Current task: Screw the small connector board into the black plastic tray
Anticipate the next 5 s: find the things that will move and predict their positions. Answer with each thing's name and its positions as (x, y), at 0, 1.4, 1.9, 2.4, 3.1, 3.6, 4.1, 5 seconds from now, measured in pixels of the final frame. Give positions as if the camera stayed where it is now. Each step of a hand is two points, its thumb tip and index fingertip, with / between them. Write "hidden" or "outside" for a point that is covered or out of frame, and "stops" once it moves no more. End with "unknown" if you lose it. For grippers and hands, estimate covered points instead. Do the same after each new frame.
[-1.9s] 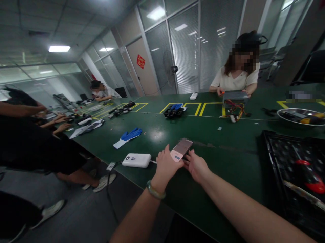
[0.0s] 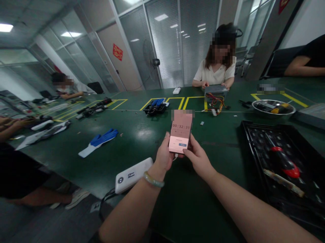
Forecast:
smartphone with pink screen: (180, 133) (172, 129) stops
left hand: (170, 133)/(181, 133) (163, 129)/(176, 129) (163, 130)/(174, 130) (163, 130)/(175, 129) stops
right hand: (184, 149)/(187, 129) (179, 156)/(180, 136) (179, 156)/(179, 135) (179, 156)/(179, 135) (180, 156)/(179, 135) (181, 153)/(177, 140) (178, 156)/(174, 142) (178, 156)/(174, 143)

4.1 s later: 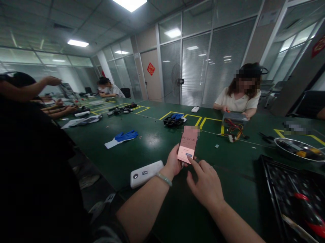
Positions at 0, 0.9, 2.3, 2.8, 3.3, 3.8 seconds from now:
right hand: (190, 171)/(189, 157) (191, 171)/(189, 158) (191, 172)/(188, 160) (191, 171)/(190, 171) stops

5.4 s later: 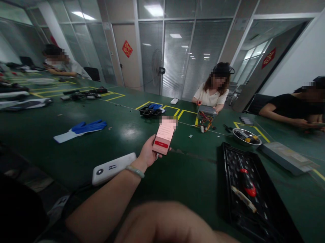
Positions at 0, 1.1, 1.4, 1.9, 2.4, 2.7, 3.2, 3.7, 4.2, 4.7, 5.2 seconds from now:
smartphone with pink screen: (165, 136) (173, 139) (170, 139) (168, 137) stops
left hand: (158, 135)/(168, 137) (163, 140)/(172, 144) (161, 139)/(171, 143) (160, 137)/(170, 140) stops
right hand: (133, 226)/(122, 218) (177, 150)/(181, 136) (177, 151)/(188, 136) (175, 153)/(180, 139) (174, 154)/(174, 144) (173, 154)/(174, 143) (173, 154)/(174, 146) stops

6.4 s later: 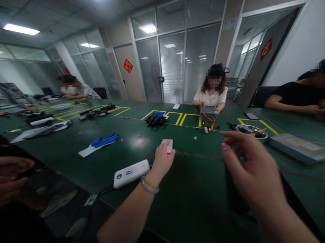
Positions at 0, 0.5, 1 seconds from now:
smartphone with pink screen: (167, 146) (159, 153) (159, 153)
black plastic tray: (249, 186) (258, 181) (251, 182)
left hand: (173, 151)/(169, 143) (185, 158)/(174, 153) (166, 150)/(163, 146)
right hand: (223, 147)/(221, 137) (273, 177)/(281, 181) (277, 181)/(274, 176)

